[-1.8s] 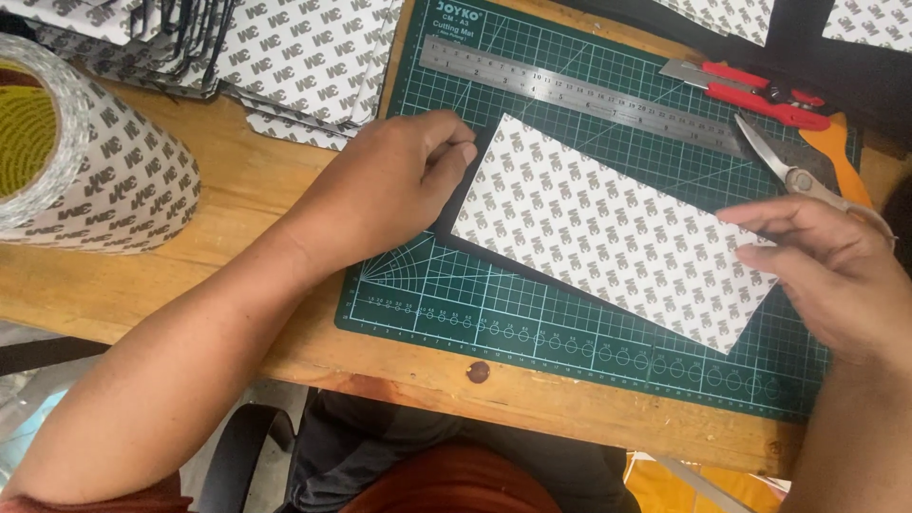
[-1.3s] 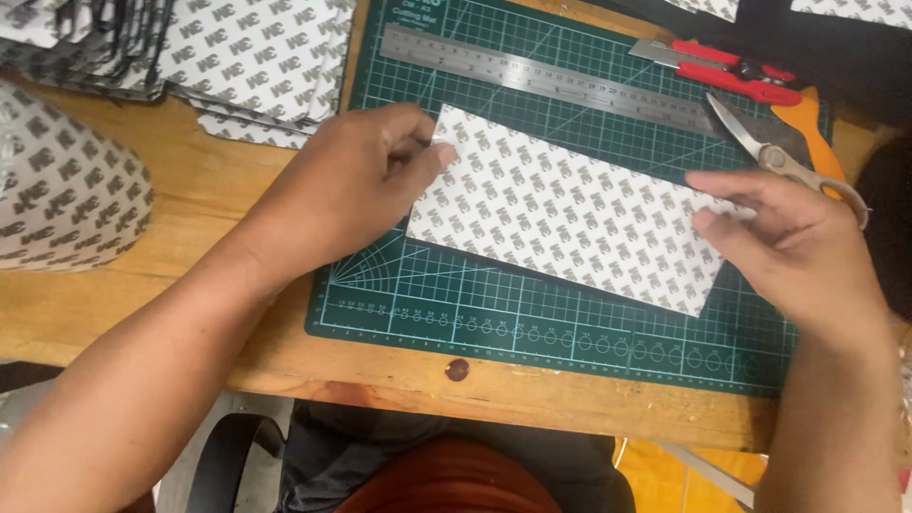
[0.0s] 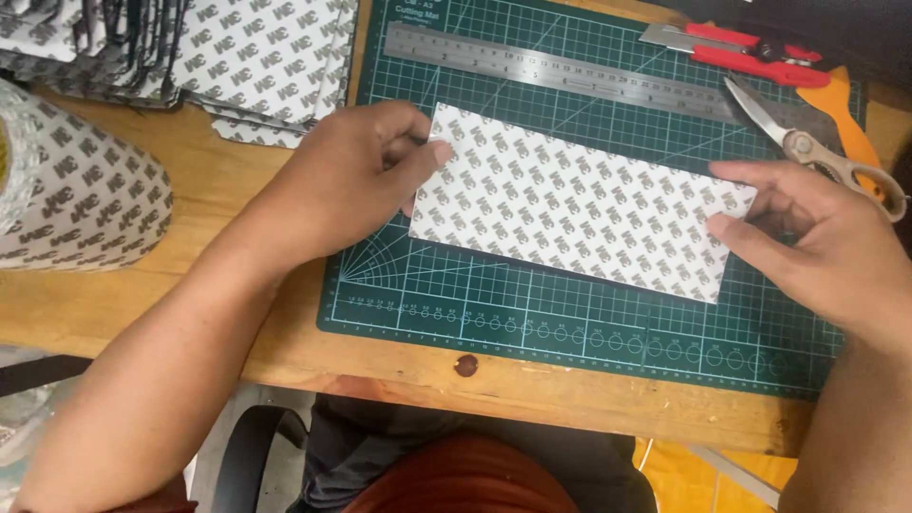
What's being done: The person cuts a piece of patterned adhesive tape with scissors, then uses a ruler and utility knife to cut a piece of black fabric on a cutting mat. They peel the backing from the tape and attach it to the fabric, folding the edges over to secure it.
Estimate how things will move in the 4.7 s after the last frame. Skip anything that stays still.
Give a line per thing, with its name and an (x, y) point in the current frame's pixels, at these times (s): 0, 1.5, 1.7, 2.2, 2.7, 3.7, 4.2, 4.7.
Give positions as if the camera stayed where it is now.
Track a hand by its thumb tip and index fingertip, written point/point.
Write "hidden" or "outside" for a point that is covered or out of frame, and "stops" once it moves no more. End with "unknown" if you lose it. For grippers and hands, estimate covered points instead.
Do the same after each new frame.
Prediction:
left hand: (448, 150)/(425, 178) (440, 154)/(425, 147) (485, 181)/(436, 139) (520, 282)/(555, 214) (521, 270)/(552, 213) (520, 265)/(550, 212) (520, 265)/(548, 213) (464, 240)/(524, 197)
right hand: (713, 225)/(713, 171) (704, 225)/(700, 181) (703, 225)/(700, 181) (703, 224)/(699, 182) (709, 218)/(698, 177) (710, 221)/(696, 177) (627, 296)/(655, 170) (635, 299)/(629, 202)

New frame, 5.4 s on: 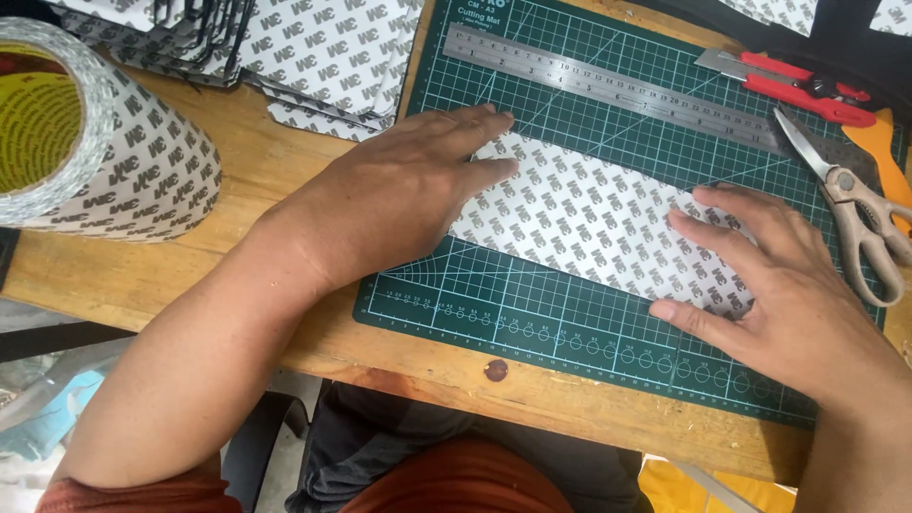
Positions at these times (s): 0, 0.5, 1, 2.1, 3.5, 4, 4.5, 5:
white patterned adhesive tape sheet: (606, 224) (605, 225) (616, 216) (623, 169) hidden hidden hidden hidden
left hand: (445, 188)/(514, 164) (494, 273)/(517, 168) (526, 229)/(510, 220) (500, 164)/(506, 127) (527, 254)/(545, 178) (485, 244)/(526, 181) (480, 237)/(519, 173) (480, 239)/(519, 178)
right hand: (668, 321)/(674, 227) (668, 323)/(676, 212) (686, 306)/(691, 231) (744, 247)/(747, 203) (737, 269)/(741, 193) (734, 272)/(739, 187) stops

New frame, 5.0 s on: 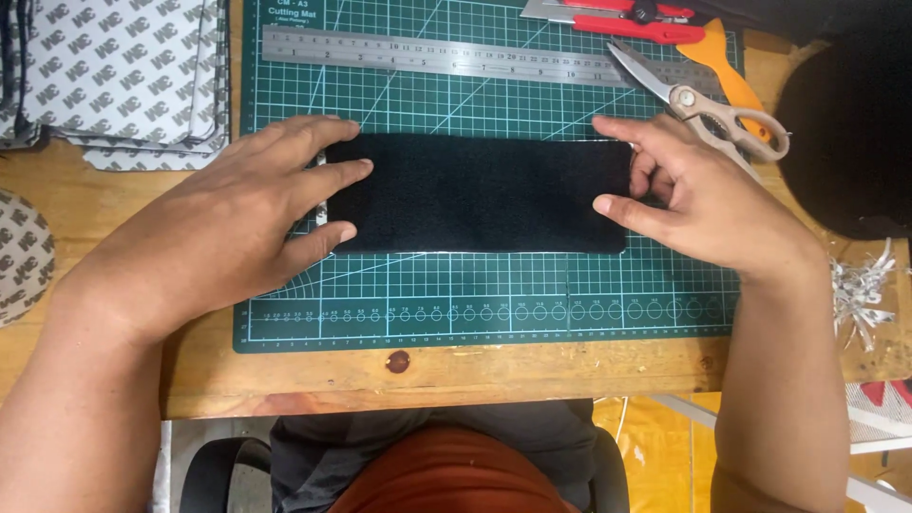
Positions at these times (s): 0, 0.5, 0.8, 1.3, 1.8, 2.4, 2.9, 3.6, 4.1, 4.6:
white patterned adhesive tape sheet: hidden (493, 253) (525, 150) (474, 176) (472, 177) (473, 189) (475, 189) (476, 185) (491, 167) (501, 144)
black rounded rectangular fabric piece: (477, 194) (495, 194) (518, 159) (475, 240) (472, 242) hidden hidden hidden (472, 194) (472, 194)
left hand: (343, 238)/(370, 168) (366, 209)/(378, 116) (344, 169)/(368, 134) (393, 286)/(373, 233) (397, 272)/(395, 118) (390, 268)/(397, 134) (388, 266)/(400, 133) (378, 266)/(396, 127) (385, 248)/(386, 100) (391, 237)/(382, 83)
right hand: (604, 208)/(592, 124) (623, 190)/(631, 111) (657, 165)/(692, 147) (614, 252)/(605, 204) (581, 230)/(582, 119) (591, 203)/(585, 117) (589, 204)/(583, 121) (598, 183)/(597, 114) (647, 142)/(644, 73) (632, 152)/(634, 127)

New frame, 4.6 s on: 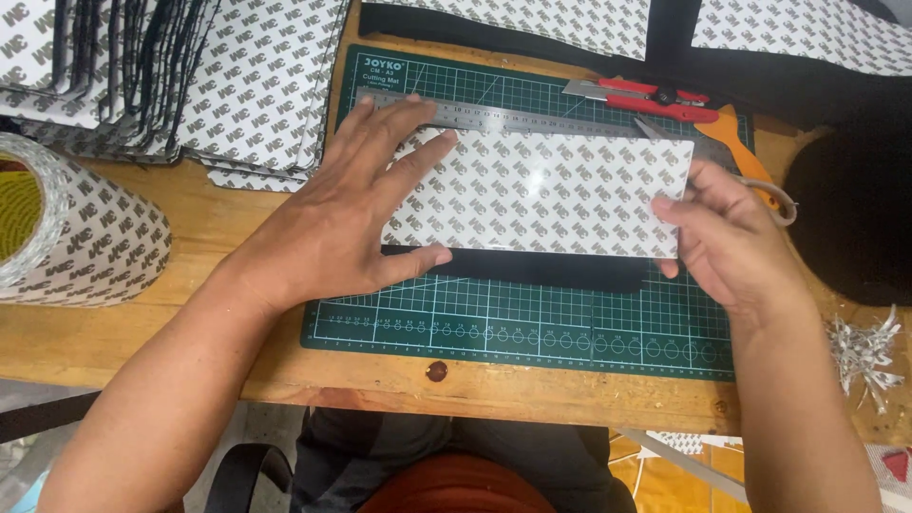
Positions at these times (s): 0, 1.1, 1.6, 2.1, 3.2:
white patterned adhesive tape sheet: (539, 192) (591, 156) (589, 135) outside outside
left hand: (444, 258)/(456, 137) (421, 200)/(432, 128) (410, 182)/(413, 114) (444, 219)/(445, 168) (456, 18)/outside
right hand: (652, 207)/(654, 187) (719, 178)/(718, 147) (711, 160)/(711, 139) (648, 20)/outside (575, 36)/(584, 5)

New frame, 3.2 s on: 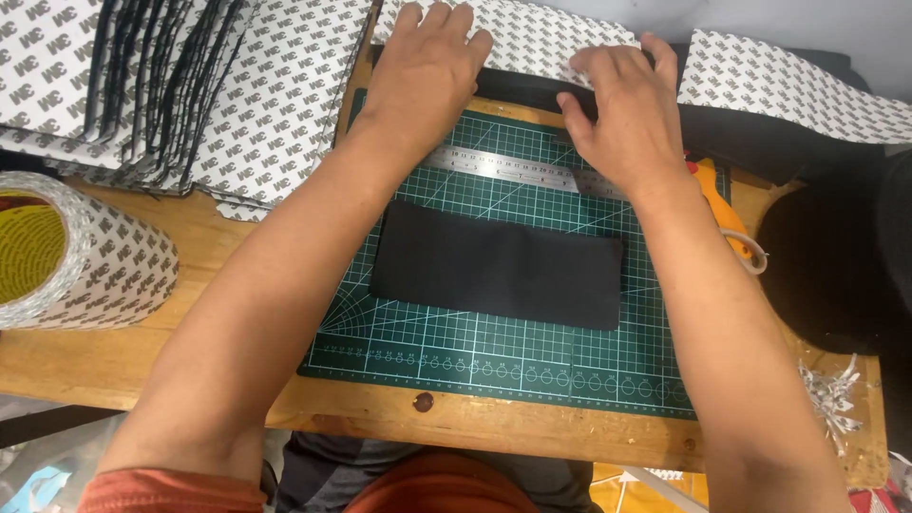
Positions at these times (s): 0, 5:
white patterned adhesive tape sheet: (513, 38) (537, 63)
left hand: (455, 69)/(475, 43) (531, 111)/(528, 45)
right hand: (564, 93)/(573, 67) (655, 170)/(671, 157)

